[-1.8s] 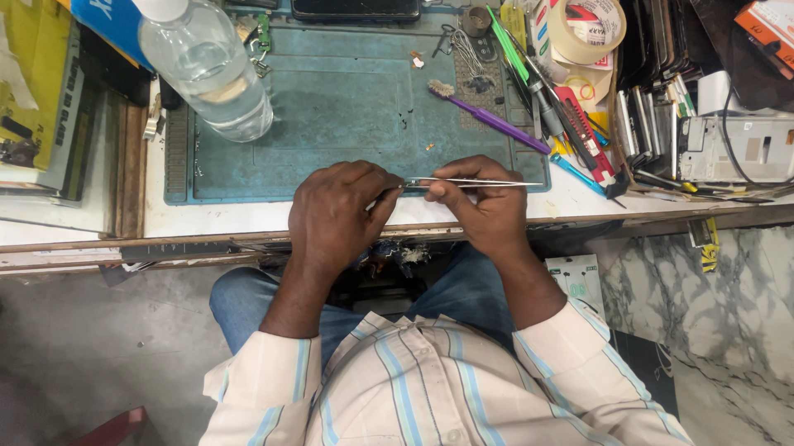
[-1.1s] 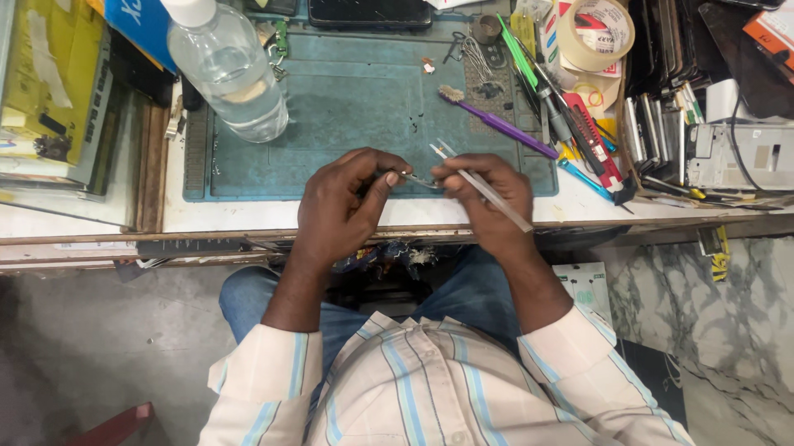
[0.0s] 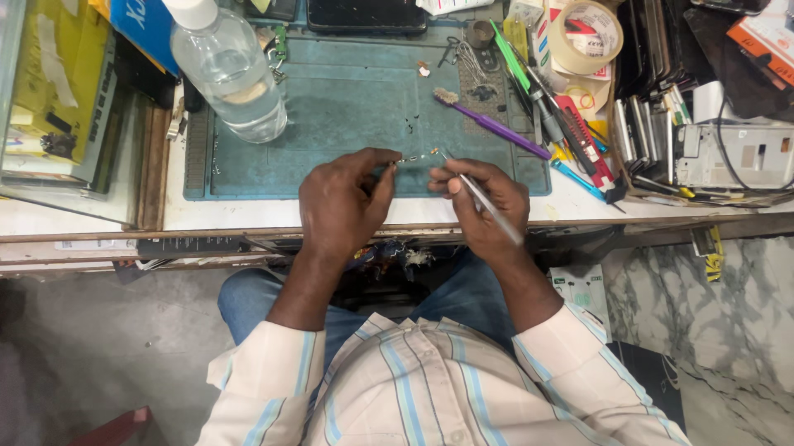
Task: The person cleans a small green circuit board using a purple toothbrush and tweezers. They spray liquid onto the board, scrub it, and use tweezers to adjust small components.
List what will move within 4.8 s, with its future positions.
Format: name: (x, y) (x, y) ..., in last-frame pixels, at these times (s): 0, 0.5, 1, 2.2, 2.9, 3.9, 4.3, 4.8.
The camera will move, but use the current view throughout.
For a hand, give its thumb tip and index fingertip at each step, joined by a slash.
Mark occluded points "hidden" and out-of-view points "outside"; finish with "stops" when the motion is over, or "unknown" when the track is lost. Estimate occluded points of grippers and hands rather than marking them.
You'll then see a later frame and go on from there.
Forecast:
small green circuit board: (409, 160) (414, 174) stops
metal tweezers: (484, 199) (478, 182) (473, 182) (472, 161) (475, 176) (477, 176) (473, 175) (470, 179)
left hand: (394, 170)/(394, 156) (398, 186)/(395, 177) stops
right hand: (451, 181)/(448, 162) (439, 183)/(441, 169) (436, 181)/(439, 172) (439, 168)/(436, 164) (437, 178)/(437, 171) (438, 175)/(438, 167) (437, 176)/(435, 169) (433, 177)/(432, 171)

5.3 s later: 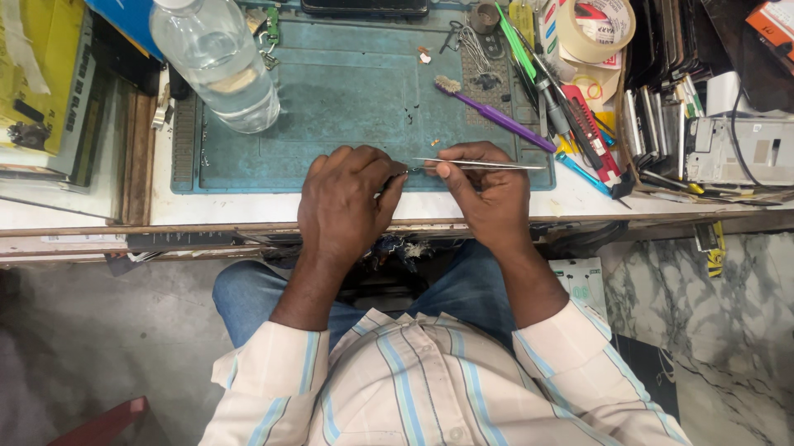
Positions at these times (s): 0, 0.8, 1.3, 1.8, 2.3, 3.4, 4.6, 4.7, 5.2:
small green circuit board: (413, 171) (412, 165) (416, 159) (421, 166) (421, 178) (419, 170) (414, 171) (415, 172) (421, 143)
metal tweezers: (481, 164) (487, 163) (509, 152) (496, 171) (488, 185) (488, 177) (474, 207) (477, 208) (525, 179)
left hand: (399, 183)/(396, 175) (401, 172)/(399, 165) (385, 166)/(393, 150) (394, 169)/(405, 156) (409, 200)/(407, 172) (413, 199)/(414, 168) (421, 208)/(421, 145) (423, 205)/(424, 141) (419, 172)/(435, 126)
right hand: (441, 169)/(443, 157) (454, 164)/(454, 152) (499, 154)/(476, 133) (461, 168)/(464, 136) (447, 195)/(453, 160) (439, 184)/(449, 165) (438, 205)/(446, 186) (444, 202)/(449, 180) (500, 175)/(493, 143)

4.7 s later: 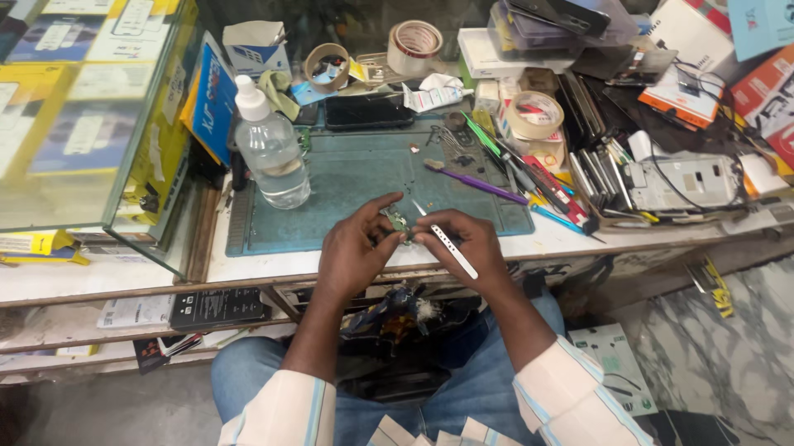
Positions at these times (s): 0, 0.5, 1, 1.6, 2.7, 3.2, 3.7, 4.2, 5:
small green circuit board: (398, 223) (401, 201) (392, 193) (385, 185) (393, 197) (381, 208) stops
metal tweezers: (448, 243) (480, 215) (469, 219) (473, 206) (472, 156) stops
purple toothbrush: (478, 183) (478, 183) (478, 183) (478, 183) (456, 183) (455, 185) (452, 189) (459, 169) (330, 125)
clear spray bottle: (273, 151) (273, 151) (273, 151) (273, 151) (273, 151) (273, 151) (284, 146) (297, 150) (306, 161)
left hand: (404, 238)/(399, 191) (399, 216)/(407, 184) (381, 208)/(404, 178) (383, 193)/(393, 168) (382, 207)/(396, 181) (282, 132)/(265, 95) (272, 85)/(261, 78) (250, 85)/(291, 81) (269, 86)/(305, 109)
right hand: (420, 237)/(422, 221) (460, 213)/(452, 195) (443, 222)/(442, 203) (475, 198)/(472, 176) (456, 192)/(470, 183) (457, 197)/(471, 187) (451, 199)/(465, 188) (462, 186)/(476, 175) (355, 168)/(347, 117)

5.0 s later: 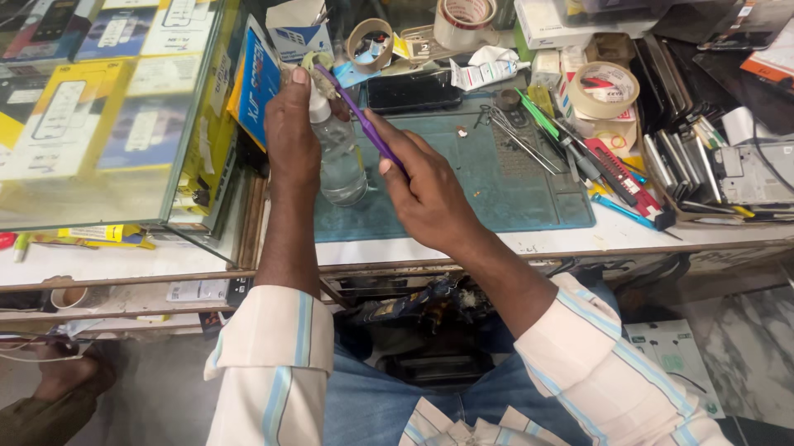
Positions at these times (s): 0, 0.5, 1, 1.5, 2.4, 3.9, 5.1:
small green circuit board: (409, 201) (409, 201) (409, 201) (409, 201) (434, 202) (437, 200) (440, 198)
purple toothbrush: (359, 114) (358, 119) (357, 119) (360, 113) (579, 157) (485, 205) (485, 206)
left hand: (294, 76)/(333, 98) (294, 79)/(333, 107) (296, 78)/(333, 107) (287, 82)/(331, 107) (418, 211)/(413, 207) (429, 201)/(446, 192) (426, 208)/(445, 192)
right hand: (381, 160)/(372, 106) (380, 159)/(367, 106) (381, 159)/(364, 109) (388, 158)/(376, 112) (586, 172)/(568, 160) (503, 221)/(505, 201) (514, 218)/(513, 201)

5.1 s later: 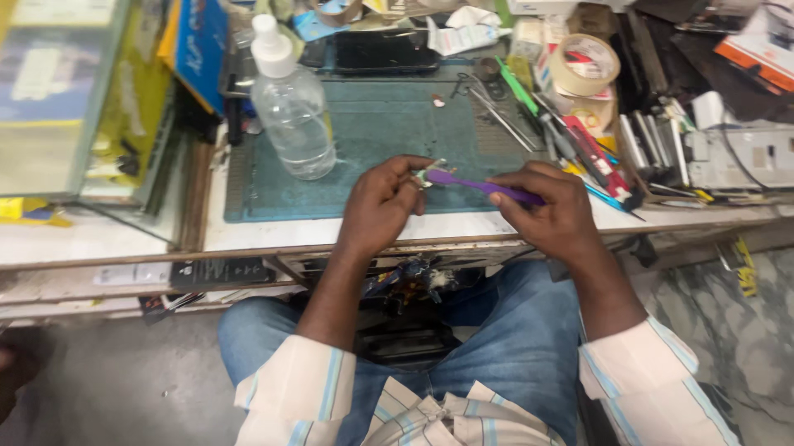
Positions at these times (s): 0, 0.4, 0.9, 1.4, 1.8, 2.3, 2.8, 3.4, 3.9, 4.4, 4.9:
small green circuit board: (427, 175) (432, 174) (431, 177) (435, 183) (439, 180) (433, 176) (428, 178) (431, 172) (422, 161) stops
purple toothbrush: (484, 188) (507, 171) (493, 183) (493, 187) (509, 177) (503, 183) (485, 178) (448, 147) (483, 166) (485, 159) (487, 160)
left hand: (409, 185)/(429, 167) (414, 182)/(434, 166) (421, 186)/(437, 171) (421, 192)/(438, 174) (420, 191)/(438, 171) (415, 179)/(437, 169) (404, 181)/(431, 175) (428, 173)/(441, 177) (413, 169)/(430, 154) stops
right hand: (503, 197)/(503, 179) (510, 188)/(512, 171) (507, 196)/(507, 177) (514, 196)/(516, 178) (506, 193)/(509, 174) (510, 199)/(514, 180) (487, 196)/(496, 178) (445, 176)/(450, 159) (484, 179)/(485, 168) (490, 174)/(490, 165) (490, 173)/(491, 162)

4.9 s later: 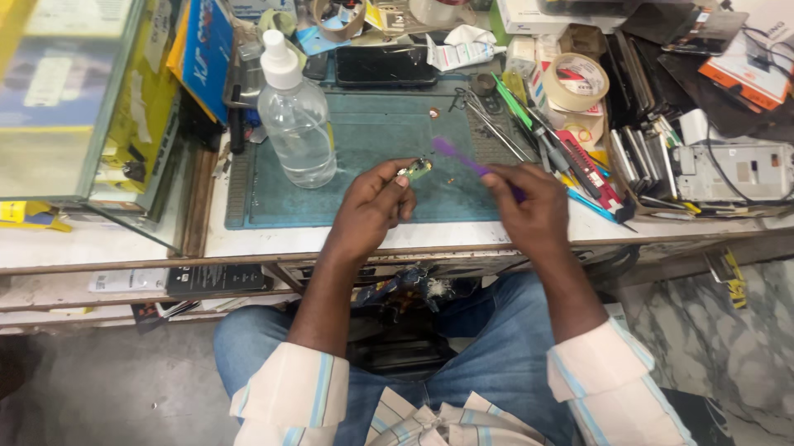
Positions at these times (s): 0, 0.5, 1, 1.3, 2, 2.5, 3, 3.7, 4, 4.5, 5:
small green circuit board: (414, 170) (414, 170) (412, 171) (414, 182) (410, 182) (424, 174) (414, 189) (420, 185) (418, 178) stops
purple toothbrush: (479, 168) (476, 171) (474, 174) (470, 192) (470, 184) (466, 195) (472, 195) (474, 187) stops
left hand: (406, 178)/(421, 164) (402, 177)/(420, 164) (405, 179)/(421, 164) (419, 187)/(428, 174) (417, 188)/(425, 167) (418, 190)/(429, 162) (418, 190)/(426, 176) (422, 187)/(429, 168) (418, 186)/(421, 165) (414, 188)/(420, 165) (421, 192)/(421, 157)
right hand: (482, 182)/(483, 171) (483, 185)/(486, 176) (484, 185)/(487, 176) (478, 200)/(485, 194) (485, 192)/(495, 190) (480, 200)/(490, 200) (472, 204)/(485, 204) (469, 198)/(484, 202) stops

